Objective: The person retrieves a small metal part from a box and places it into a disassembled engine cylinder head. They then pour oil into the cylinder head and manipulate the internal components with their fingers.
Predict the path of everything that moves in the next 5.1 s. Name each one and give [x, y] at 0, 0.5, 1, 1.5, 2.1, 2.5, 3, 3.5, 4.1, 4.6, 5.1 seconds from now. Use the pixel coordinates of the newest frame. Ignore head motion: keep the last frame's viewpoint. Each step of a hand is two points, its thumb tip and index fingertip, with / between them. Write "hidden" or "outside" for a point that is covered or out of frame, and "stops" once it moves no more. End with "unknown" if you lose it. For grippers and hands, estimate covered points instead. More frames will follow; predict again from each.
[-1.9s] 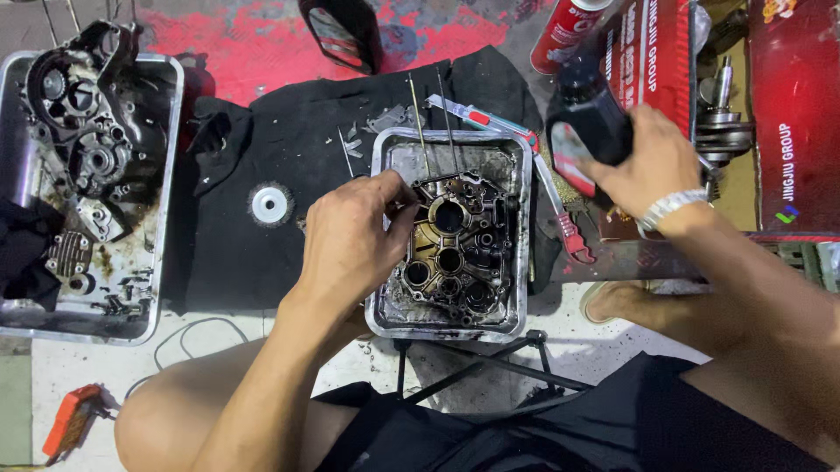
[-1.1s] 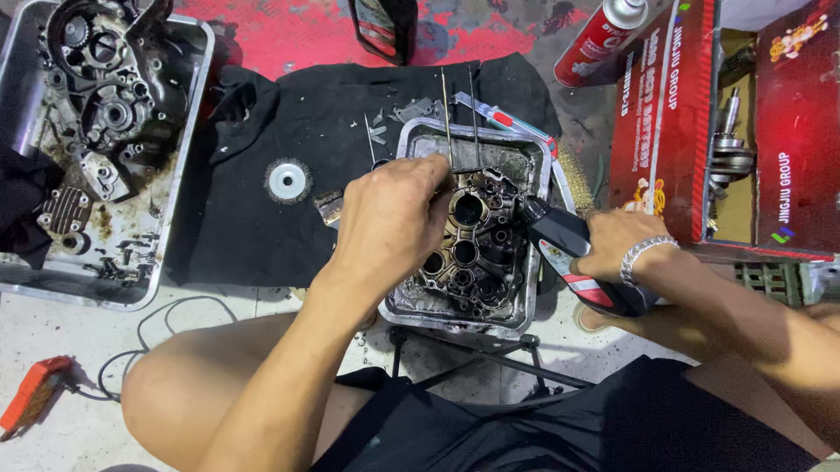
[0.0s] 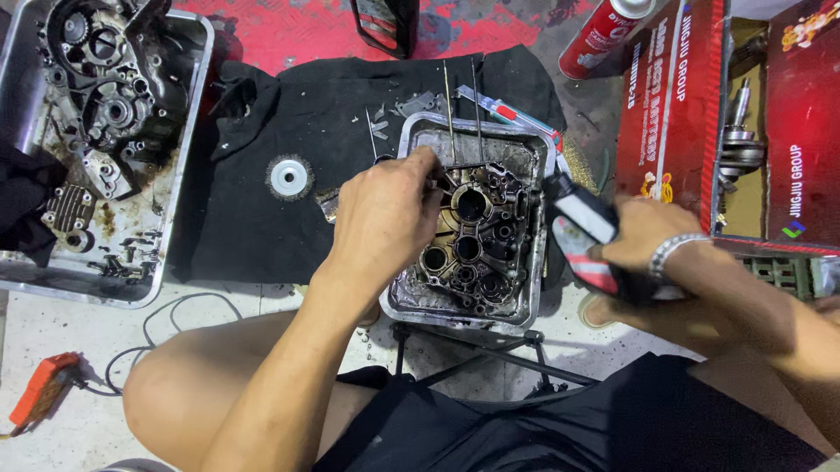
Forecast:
black oil bottle with red and white label: [593, 240] [611, 98] [619, 98] stops
left hand: [436, 189]/[430, 175] [412, 182]/[409, 176] [489, 183]/[487, 174] [513, 180]/[514, 171] [519, 189]/[520, 181] [515, 175]/[512, 173] [515, 175]/[514, 173] [517, 184]/[518, 180] [509, 179]/[511, 169] [507, 185]/[513, 174] [519, 194]/[528, 182]
right hand: [593, 259]/[619, 227] [597, 121]/[650, 92] [583, 200]/[618, 145] [550, 301]/[530, 243] [548, 300]/[525, 253] [551, 302]/[524, 254] stops

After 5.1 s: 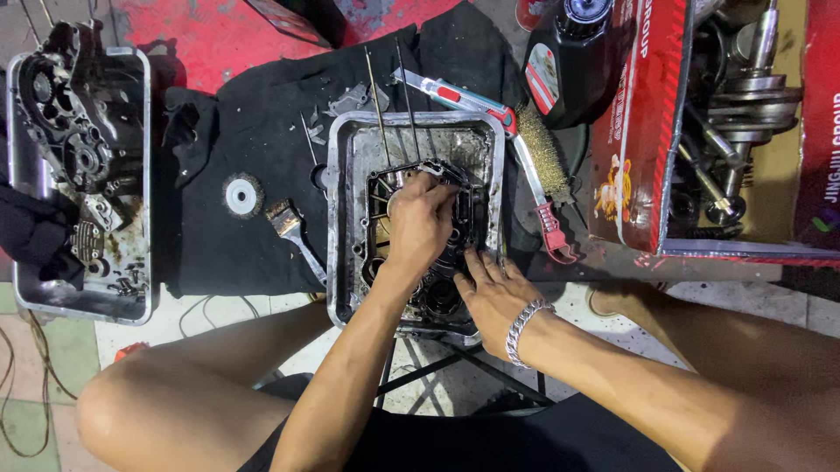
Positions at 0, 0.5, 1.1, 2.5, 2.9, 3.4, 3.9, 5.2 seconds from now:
oily engine crankcase half with two long studs: [425, 243] [425, 243] [425, 243] [419, 245] [405, 240] [403, 203] [401, 198] [392, 228]
left hand: [449, 202]/[457, 188] [444, 207]/[450, 195] [441, 196]/[443, 188] [371, 215]/[370, 227] [346, 223]/[351, 242] [327, 212]/[338, 227] [321, 224]/[340, 230] [324, 255]/[338, 256]
right hand: [493, 325]/[463, 270] [493, 324]/[463, 270] [495, 324]/[464, 273] [461, 254]/[480, 208] [466, 243]/[476, 196] [475, 202]/[483, 162] [481, 206]/[491, 151] [464, 251]/[475, 199]

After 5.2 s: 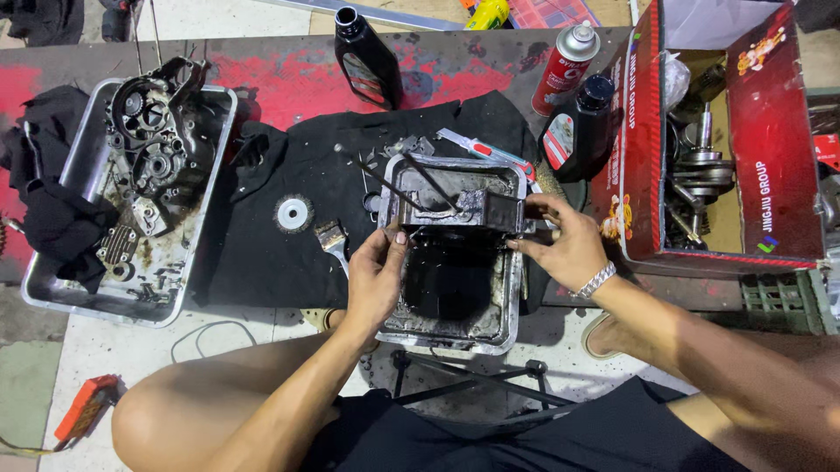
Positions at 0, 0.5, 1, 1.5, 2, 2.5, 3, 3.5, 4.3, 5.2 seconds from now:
black oil bottle with red and white label: [579, 131] [579, 131] [579, 131] [579, 131] [579, 131] [578, 122] [573, 128] [530, 260] [522, 246] [563, 125]
oily engine crankcase half with two long studs: [459, 220] [462, 230] [463, 241] [459, 242] [449, 242] [412, 238] [405, 240] [409, 249] [415, 249] [424, 256]
left hand: [403, 237]/[408, 243] [388, 226]/[395, 244] [390, 227]/[399, 245] [360, 214]/[372, 228] [395, 226]/[391, 214] [374, 214]/[357, 208] [363, 223]/[335, 229] [377, 235]/[353, 228] [373, 223]/[360, 212] [374, 204]/[363, 208]
right hand: [513, 246]/[524, 204] [507, 211]/[508, 187] [499, 213]/[510, 208] [504, 211]/[510, 206] [484, 213]/[487, 196] [546, 147]/[622, 102] [560, 160]/[607, 124] [526, 277]/[548, 243] [520, 268]/[552, 231] [550, 142]/[593, 113]

